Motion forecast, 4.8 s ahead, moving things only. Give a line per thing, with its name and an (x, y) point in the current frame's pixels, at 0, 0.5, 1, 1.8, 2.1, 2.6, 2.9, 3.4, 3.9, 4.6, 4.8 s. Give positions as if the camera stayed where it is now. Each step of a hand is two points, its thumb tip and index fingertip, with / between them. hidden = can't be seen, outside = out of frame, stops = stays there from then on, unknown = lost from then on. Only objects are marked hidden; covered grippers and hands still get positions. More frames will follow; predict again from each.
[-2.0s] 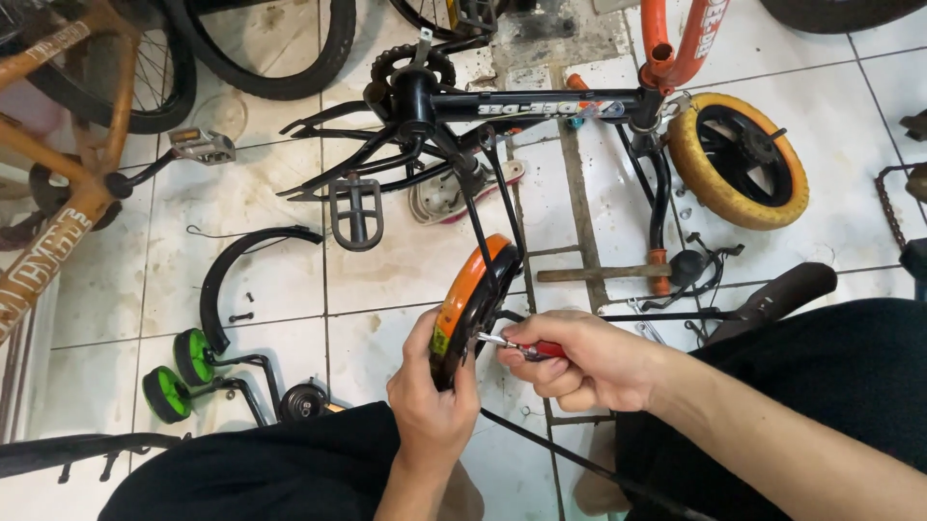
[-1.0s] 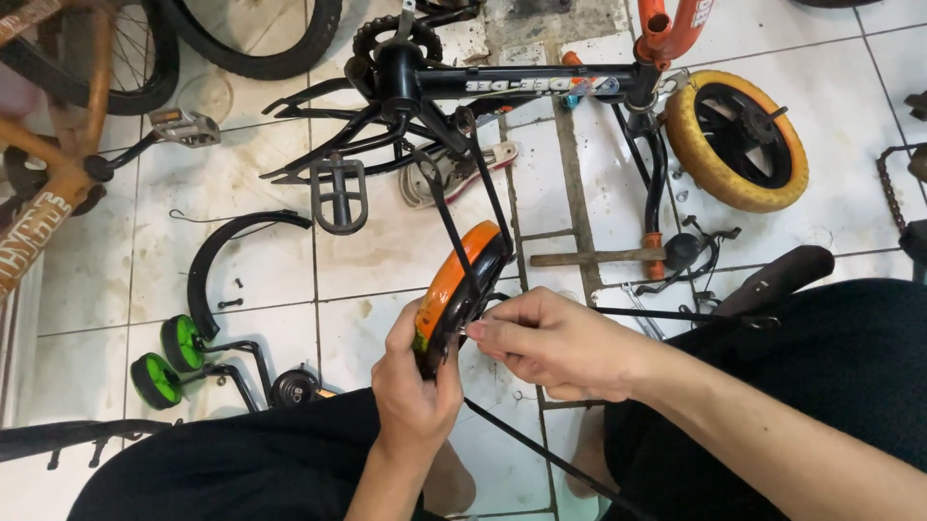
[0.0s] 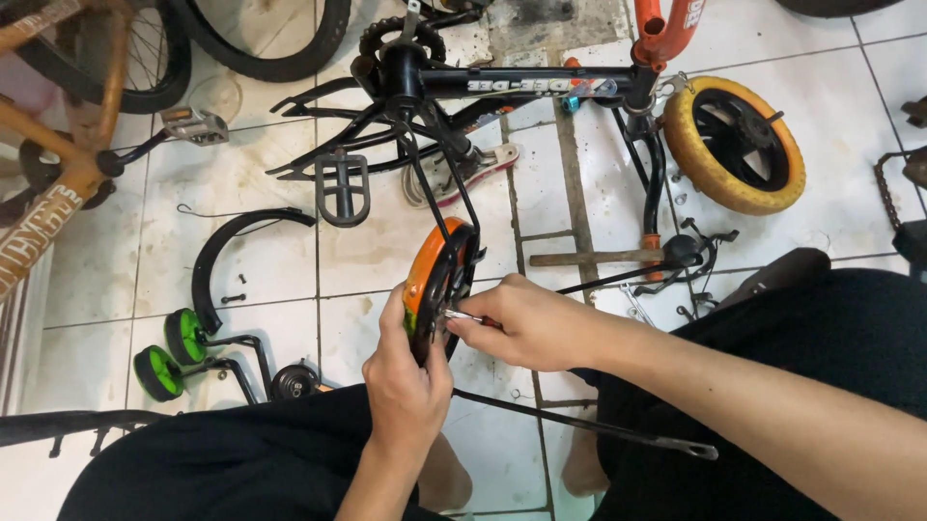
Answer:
orange and black bicycle rear seat with metal struts: (439, 289) (443, 301) (441, 306) (437, 329) (434, 332) (416, 303) (442, 301) (455, 300) stops
red-handled screwdriver: (479, 320) (471, 321) (475, 322) (450, 314) (448, 312) (550, 288) (630, 285) (576, 283) (497, 319) stops
left hand: (431, 338)/(404, 284) (434, 346)/(414, 286) (437, 342)/(415, 283) (427, 330)/(410, 280) (425, 329)/(407, 283) (417, 322)/(396, 278) (430, 332)/(422, 286) (449, 329)/(436, 287) (449, 329)/(436, 281) stops
right hand: (460, 328)/(491, 346) (473, 331)/(497, 336) (476, 332)/(495, 335) (456, 316)/(488, 326) (453, 317)/(487, 324) (527, 290)/(551, 296) (612, 285)/(621, 285) (552, 291)/(552, 280) (486, 322)/(472, 311) (486, 325)/(477, 328) (486, 321)/(478, 330)

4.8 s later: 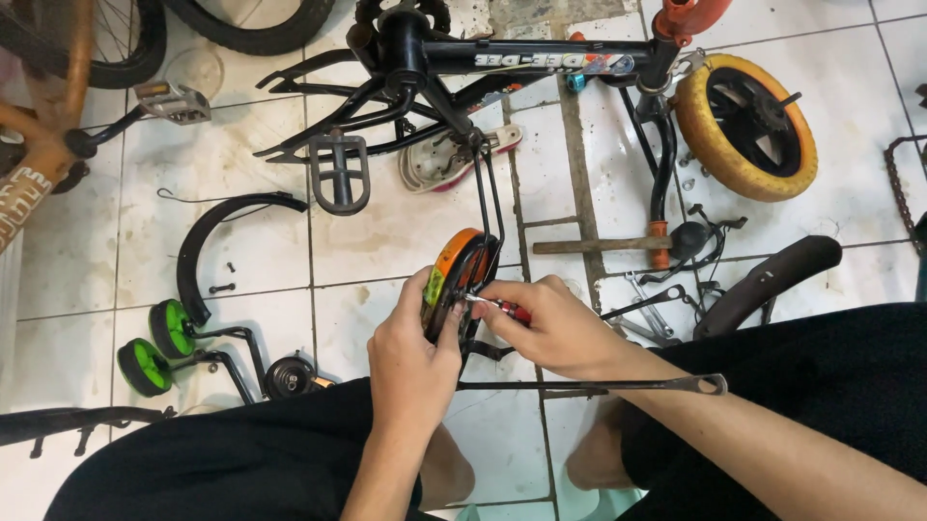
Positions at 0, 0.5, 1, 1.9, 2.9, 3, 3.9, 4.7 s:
orange and black bicycle rear seat with metal struts: (459, 287) (459, 286) (461, 289) (430, 283) (444, 293) (444, 291) (441, 300) (448, 327)
red-handled screwdriver: (504, 307) (482, 304) (478, 308) (491, 293) (490, 316) (488, 317) (474, 309) (475, 303)
left hand: (451, 317)/(432, 270) (450, 325)/(433, 270) (447, 333)/(436, 275) (433, 319)/(406, 269) (439, 317)/(421, 274) (438, 315)/(420, 273) (431, 326)/(412, 281) (444, 332)/(424, 294)
right hand: (493, 313)/(484, 322) (482, 306)/(507, 331) (473, 310)/(520, 331) (515, 285)/(472, 274) (474, 319)/(495, 349) (473, 317)/(498, 342) (479, 318)/(494, 318) (484, 312)/(504, 305)

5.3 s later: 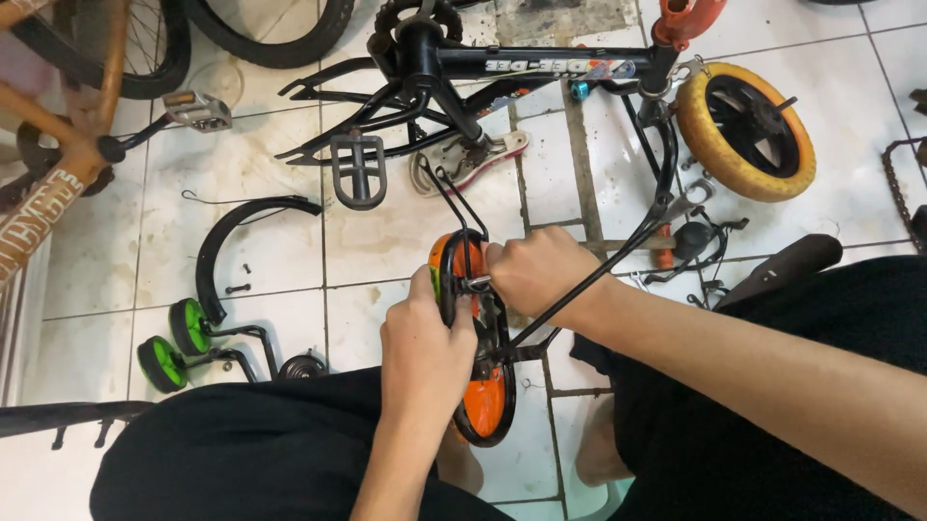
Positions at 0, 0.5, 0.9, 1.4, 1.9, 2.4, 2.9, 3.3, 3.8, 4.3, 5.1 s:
orange and black bicycle rear seat with metal struts: (475, 333) (474, 343) (464, 314) (459, 304) (462, 290) (459, 289) (459, 310) (480, 342) (466, 317) (440, 275) (442, 257)
red-handled screwdriver: (482, 282) (476, 285) (486, 286) (493, 287) (484, 301) (487, 302) (473, 297) (474, 292) (455, 265) (504, 261) (468, 265)
left hand: (457, 300)/(434, 272) (453, 305)/(428, 280) (457, 314)/(437, 274) (456, 311)/(435, 270) (457, 327)/(435, 267) (455, 329)/(430, 273) (458, 321)/(430, 278) (461, 316)/(448, 290) (448, 289)/(421, 263) (440, 283)/(408, 240) (438, 284)/(411, 240)
right hand: (502, 270)/(517, 271) (495, 270)/(507, 268) (496, 294)/(508, 288) (494, 301)/(518, 308) (488, 327)/(523, 325) (498, 312)/(513, 307) (503, 286)/(511, 286) (482, 265)/(501, 264) (473, 262)/(491, 254) (490, 293)/(498, 299) (479, 273)/(483, 301)

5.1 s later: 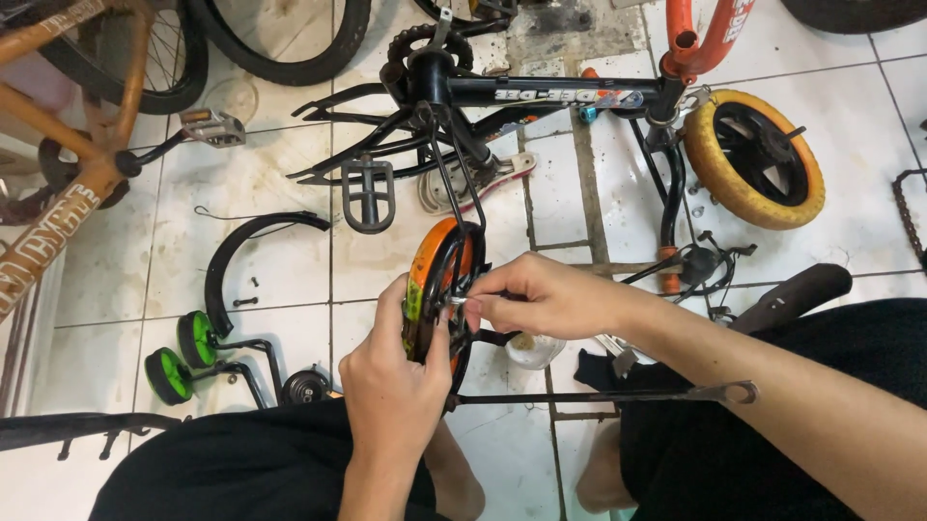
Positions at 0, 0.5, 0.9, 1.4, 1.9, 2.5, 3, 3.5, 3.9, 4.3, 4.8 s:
orange and black bicycle rear seat with metal struts: (440, 294) (441, 293) (440, 299) (437, 309) (443, 330) (445, 377) (425, 397) (408, 422) (412, 405) (426, 283) (449, 300)
red-handled screwdriver: (466, 301) (468, 300) (459, 303) (451, 312) (454, 315) (449, 319) (446, 314) (460, 306) (471, 300) (483, 292) (506, 314)
left hand: (436, 320)/(410, 277) (435, 321)/(409, 272) (435, 329)/(405, 277) (430, 336)/(403, 285) (432, 339)/(408, 290) (428, 343)/(416, 312) (412, 331)/(401, 336) (418, 358)/(402, 353) (421, 335)/(407, 343) (415, 323)/(395, 274) (418, 353)/(418, 327)
right hand: (477, 310)/(481, 337) (476, 311)/(476, 333) (467, 313)/(492, 339) (463, 321)/(484, 338) (462, 320)/(493, 319) (458, 326)/(487, 319) (460, 318)/(488, 306) (472, 329)/(476, 320) (465, 324)/(481, 316) (459, 314)/(467, 309) (506, 356)/(488, 339)

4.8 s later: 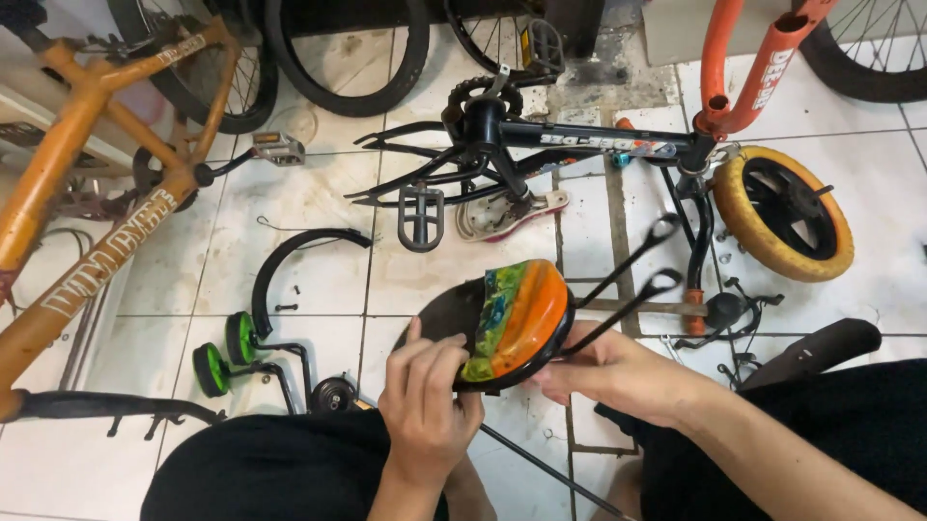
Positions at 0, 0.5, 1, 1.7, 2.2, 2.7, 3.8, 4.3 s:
orange and black bicycle rear seat with metal struts: (492, 326) (510, 346) (508, 370) (525, 374) (512, 378) (504, 380) (506, 387) (507, 375)
red-handled screwdriver: (543, 343) (562, 364) (518, 361) (547, 412) (544, 368) (551, 365) (567, 379) (563, 380)
left hand: (459, 373)/(465, 348) (490, 386)/(474, 350) (505, 418)/(485, 330) (467, 377)/(543, 355) (513, 399)/(533, 378) (513, 419)/(523, 360) (513, 424)/(523, 364) (521, 419)/(518, 311)
right hand: (541, 382)/(523, 366) (547, 380)/(544, 371) (511, 382)/(519, 394) (528, 457)/(541, 422) (566, 380)/(543, 379) (559, 369)/(548, 386) (550, 388)/(548, 404) (549, 368)/(558, 388)

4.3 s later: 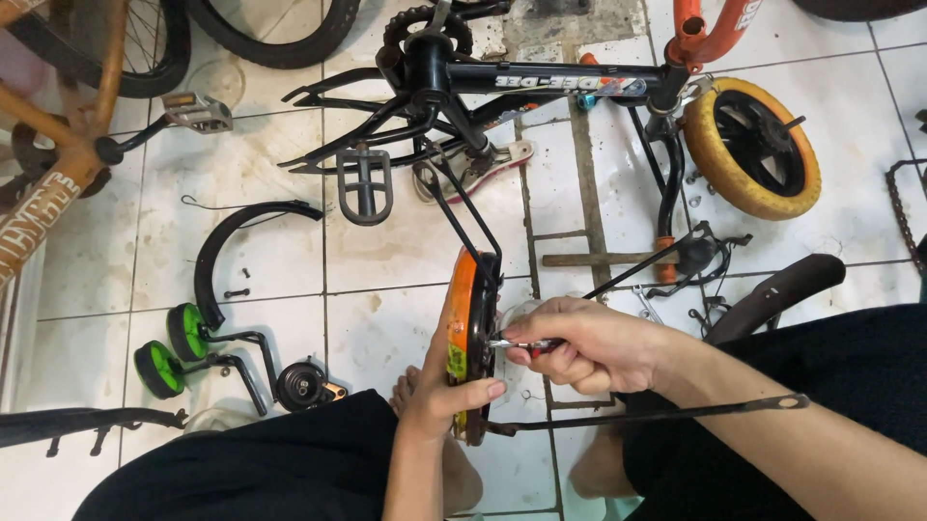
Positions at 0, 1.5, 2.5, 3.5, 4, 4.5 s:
orange and black bicycle rear seat with metal struts: (472, 344) (462, 369) (459, 374) (461, 349) (467, 352) (469, 352)
red-handled screwdriver: (533, 344) (494, 349) (512, 345) (525, 316) (532, 334) (534, 337)
left hand: (489, 392)/(480, 274) (471, 387)/(481, 351) (471, 376)/(483, 336) (469, 383)/(489, 323) (475, 389)/(480, 330) (476, 391)/(483, 328)
right hand: (518, 333)/(529, 353) (501, 351)/(518, 351) (513, 355)/(501, 346) (537, 341)/(488, 301) (519, 353)/(515, 353) (514, 349)/(521, 365)

